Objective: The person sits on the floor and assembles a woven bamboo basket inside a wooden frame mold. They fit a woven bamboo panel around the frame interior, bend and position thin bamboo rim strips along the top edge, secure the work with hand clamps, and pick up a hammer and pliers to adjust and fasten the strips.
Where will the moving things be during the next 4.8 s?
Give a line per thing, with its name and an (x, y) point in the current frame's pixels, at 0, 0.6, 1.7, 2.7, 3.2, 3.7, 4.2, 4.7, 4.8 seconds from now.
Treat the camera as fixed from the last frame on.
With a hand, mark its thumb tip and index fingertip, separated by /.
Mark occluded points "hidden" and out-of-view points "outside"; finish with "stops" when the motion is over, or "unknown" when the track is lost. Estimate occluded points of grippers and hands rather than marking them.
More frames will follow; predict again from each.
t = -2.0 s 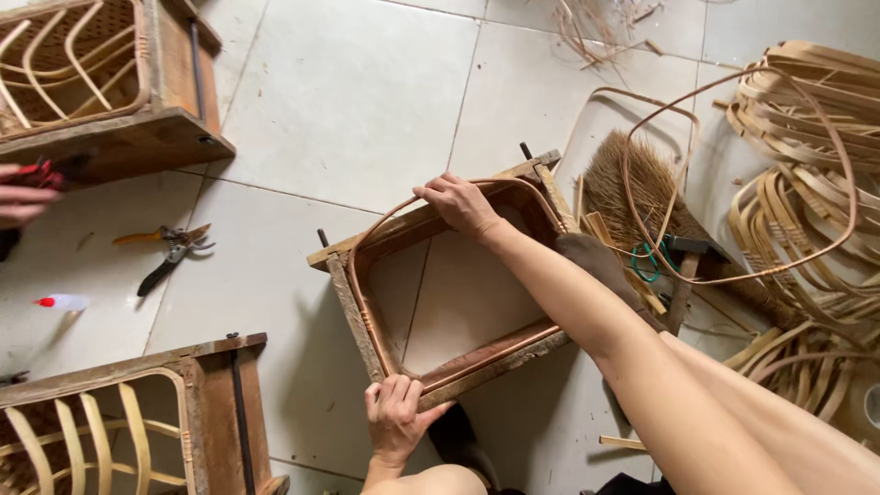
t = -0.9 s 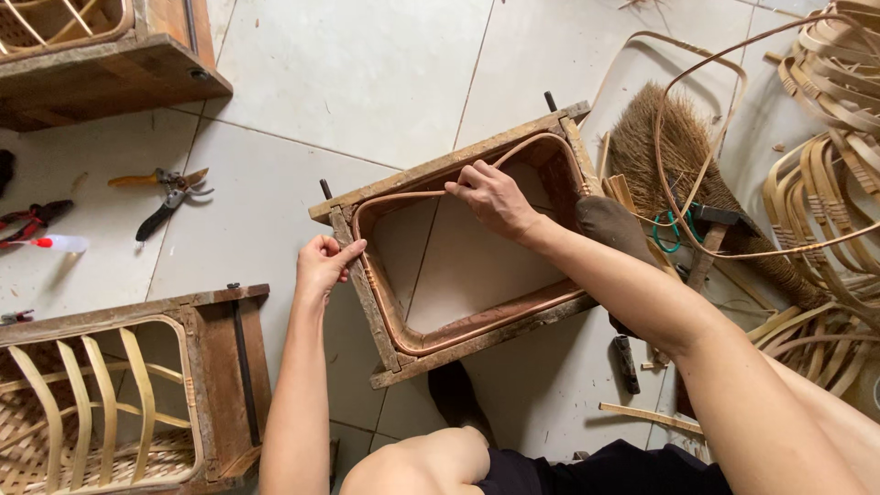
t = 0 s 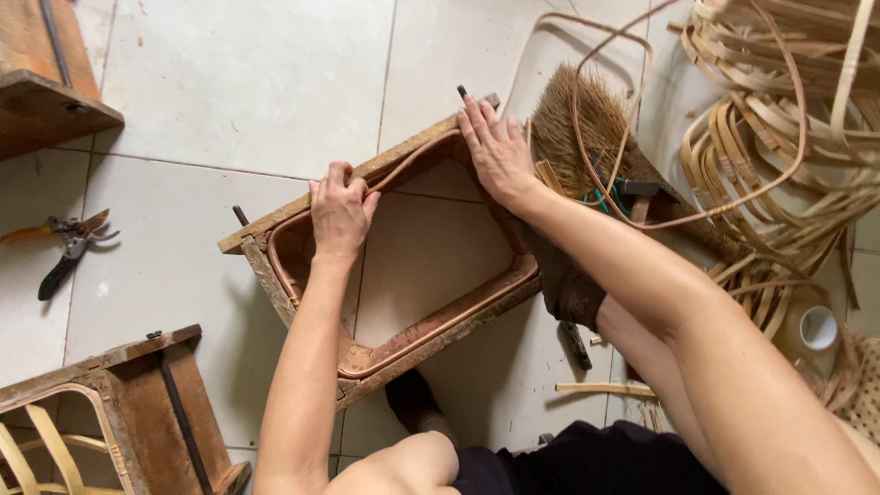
rectangular wooden frame mold: (388, 252) (388, 252) (385, 289) (323, 271) (340, 278) (375, 285) stops
thin brown bamboo rim hoop: (396, 253) (406, 257) (390, 319) (376, 297) (370, 288) (389, 289) stops
thin brown bamboo rim hoop: (690, 110) (690, 110) (690, 110) (690, 110) (690, 110) (688, 136) (659, 14) (415, 233) (401, 234)
left hand: (379, 193)/(363, 191) (373, 185)/(346, 150) (374, 463)/(347, 436) (233, 401)/(223, 395) (227, 389)/(217, 385) (223, 356)/(212, 355) (260, 349)/(240, 326) (349, 401)/(344, 380) (350, 397)/(341, 382)
right hand: (482, 145)/(460, 102) (486, 146)/(470, 101) (566, 341)/(541, 321) (549, 217)/(549, 200) (501, 233)/(494, 217) (823, 96)/(839, 65) outside/(852, 38) (474, 362)/(470, 355) (467, 358)/(462, 349)

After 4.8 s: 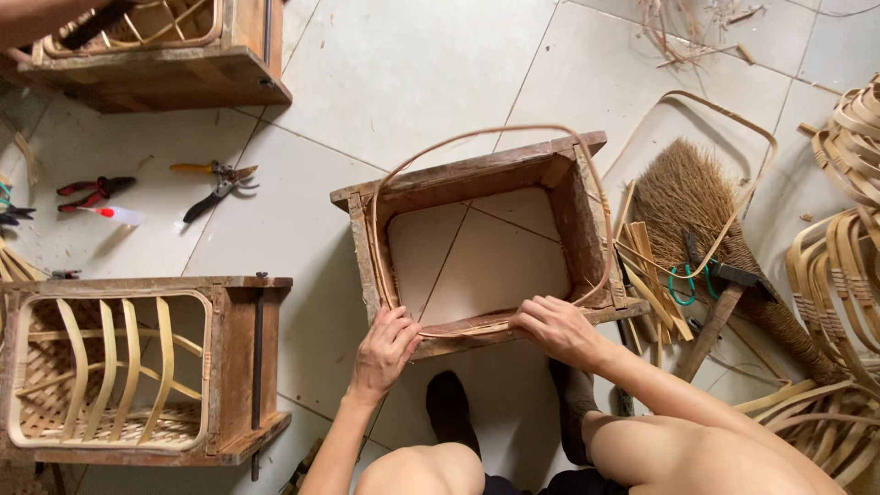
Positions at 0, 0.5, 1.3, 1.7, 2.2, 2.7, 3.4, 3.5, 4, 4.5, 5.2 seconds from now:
thin brown bamboo rim hoop: (490, 231) (481, 236) (472, 238) (468, 255) (468, 258) (462, 267) (463, 280) (458, 283) (459, 269) (462, 270) (464, 281)
left hand: (419, 337)/(417, 323) (418, 373)/(409, 340) (413, 375)/(406, 348) (411, 375)/(402, 350) (416, 368)/(404, 348) (425, 374)/(404, 357) (433, 393)/(410, 374) (435, 391)/(411, 372) (434, 395)/(410, 377) (430, 376)/(409, 357) (364, 252)/(348, 250)
right hand: (518, 334)/(517, 325) (507, 331)/(508, 324) (548, 283)/(563, 249) (589, 306)/(598, 261) (591, 330)/(583, 304) (586, 318)/(594, 319) (597, 289)/(578, 266) (531, 233)/(508, 210) (471, 224)/(449, 210) (465, 220)/(454, 211) (463, 223)/(455, 215)

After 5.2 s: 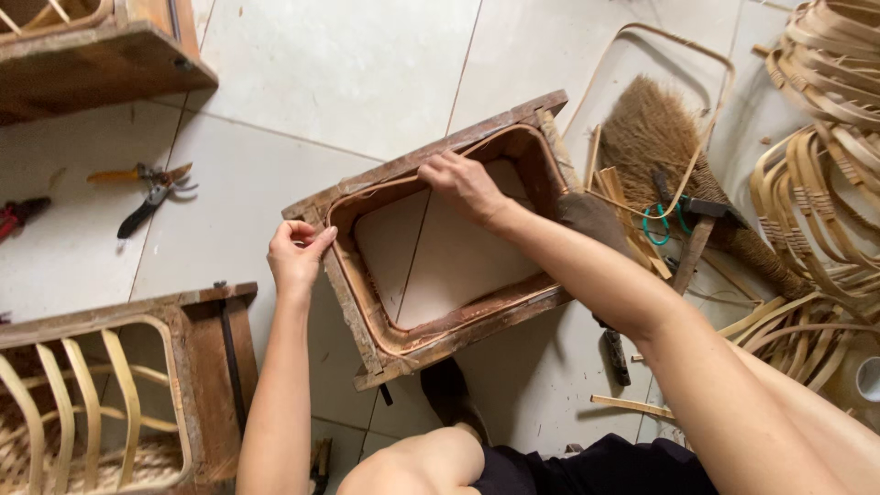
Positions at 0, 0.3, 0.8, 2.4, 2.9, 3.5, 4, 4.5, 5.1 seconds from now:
woven bamboo panel loop: hidden hidden hidden outside outside outside (318, 151) (473, 236) (471, 259)
left hand: (336, 226)/(317, 227) (413, 174)/(411, 164) (415, 179)/(403, 174) (354, 437)/(326, 433) outside outside (384, 331)/(399, 297) (426, 296)/(432, 288) (427, 235)/(418, 195)
right hand: (436, 179)/(427, 172) (434, 181)/(421, 169) (544, 155)/(535, 105) (557, 246)/(533, 232) unknown

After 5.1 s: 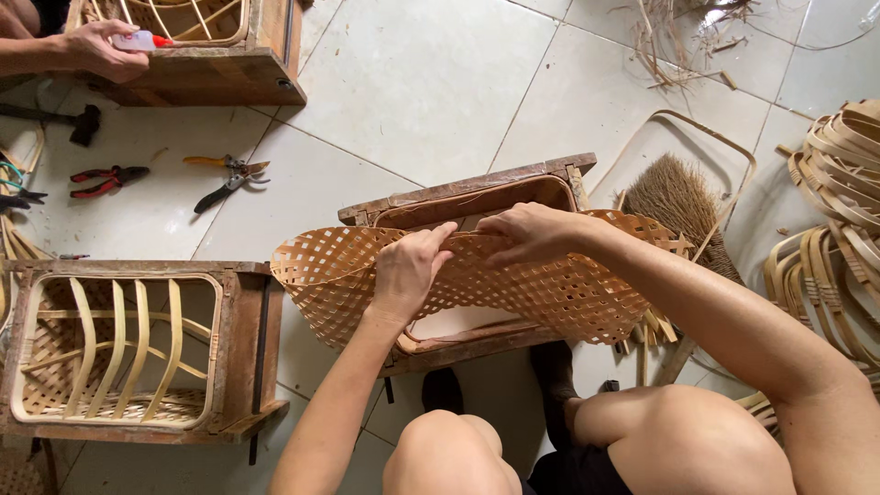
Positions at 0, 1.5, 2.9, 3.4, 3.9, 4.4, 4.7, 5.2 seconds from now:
woven bamboo panel loop: (478, 278) (513, 260) (484, 266) (488, 264) (486, 264) (485, 264) (484, 265) (472, 276)
left hand: (449, 257)/(448, 224) (387, 281)/(380, 244) (447, 272)/(451, 261) (445, 273)/(449, 261) (443, 269)/(449, 260) (446, 269)/(451, 259) (443, 275)/(449, 264) (466, 284)/(465, 277)
right hand: (487, 268)/(493, 245) (530, 264)/(509, 245) (476, 269)/(467, 251) (590, 279)/(601, 246) (589, 277)/(596, 245) (589, 279)/(595, 248) (586, 274)/(588, 243) (564, 263)/(561, 233)

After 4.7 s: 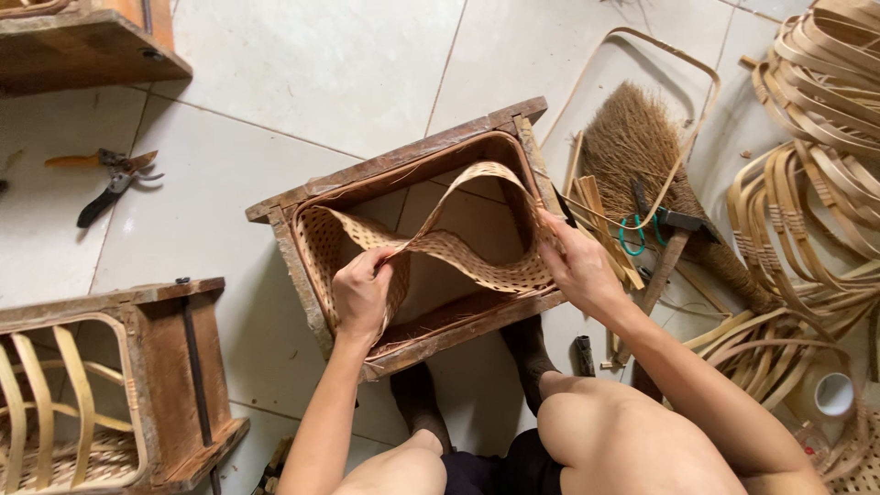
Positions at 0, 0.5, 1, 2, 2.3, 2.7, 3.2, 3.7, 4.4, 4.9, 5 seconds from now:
left hand: (384, 263)/(389, 251) (414, 266)/(411, 260) (461, 296)/(459, 286) (409, 269)/(389, 220) (444, 320)/(465, 302) (457, 320)/(467, 303) (437, 200)/(403, 134) (428, 202)/(403, 138) (422, 187)/(402, 145) (445, 322)/(459, 298) (441, 318)/(461, 297)
right hand: (542, 245)/(540, 208) (518, 225)/(512, 192) (520, 220)/(521, 184) (454, 200)/(436, 168) (494, 168)/(488, 115) (557, 310)/(538, 275) (428, 349)/(410, 304) (395, 352)/(372, 324) (389, 230)/(387, 229) (528, 322)/(505, 273) (561, 323)/(523, 269)

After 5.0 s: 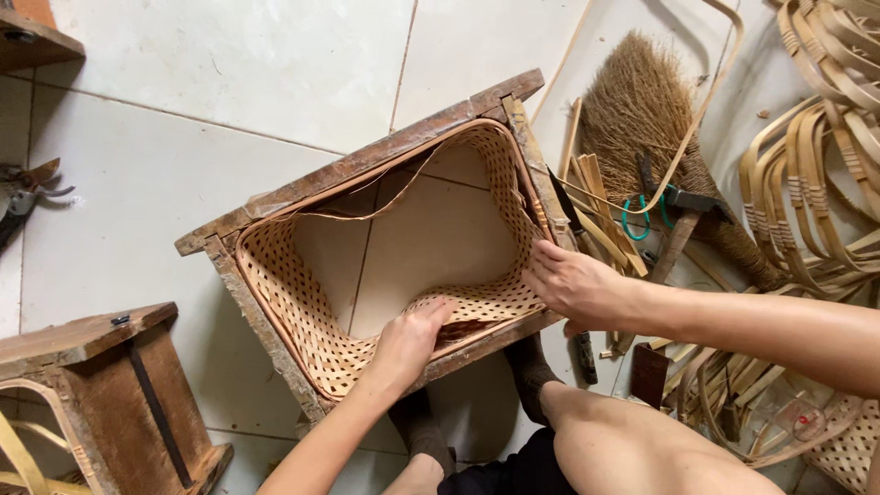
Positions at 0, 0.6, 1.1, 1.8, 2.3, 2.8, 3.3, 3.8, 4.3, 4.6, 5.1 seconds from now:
woven bamboo panel loop: (392, 261) (392, 261) (393, 263) (394, 261) (397, 262) (396, 263) (397, 263) (393, 263) (396, 274) (408, 270) (408, 270)
flat pale rectangular bamboo hoop: (637, 89) (637, 89) (637, 89) (637, 89) (637, 89) (637, 89) (637, 89) (637, 89) (637, 89) (629, 88) (484, 127)
left hand: (429, 327)/(449, 302) (437, 295)/(424, 242) (391, 196)/(351, 151) (352, 154)/(353, 146) (458, 379)/(451, 316) (453, 379)/(455, 328) (450, 383)/(459, 336) (450, 385)/(459, 339) (454, 375)/(447, 321) (445, 337)/(444, 300) (474, 295)/(485, 253)
right hand: (562, 329)/(518, 269) (525, 325)/(517, 288) (362, 221)/(351, 208) (344, 193)/(334, 179) (418, 316)/(404, 314) (429, 331)/(409, 325) (409, 308)/(400, 296) (414, 303)/(408, 289) (575, 162)/(571, 154) (600, 174)/(602, 175) (834, 185)/(770, 181)

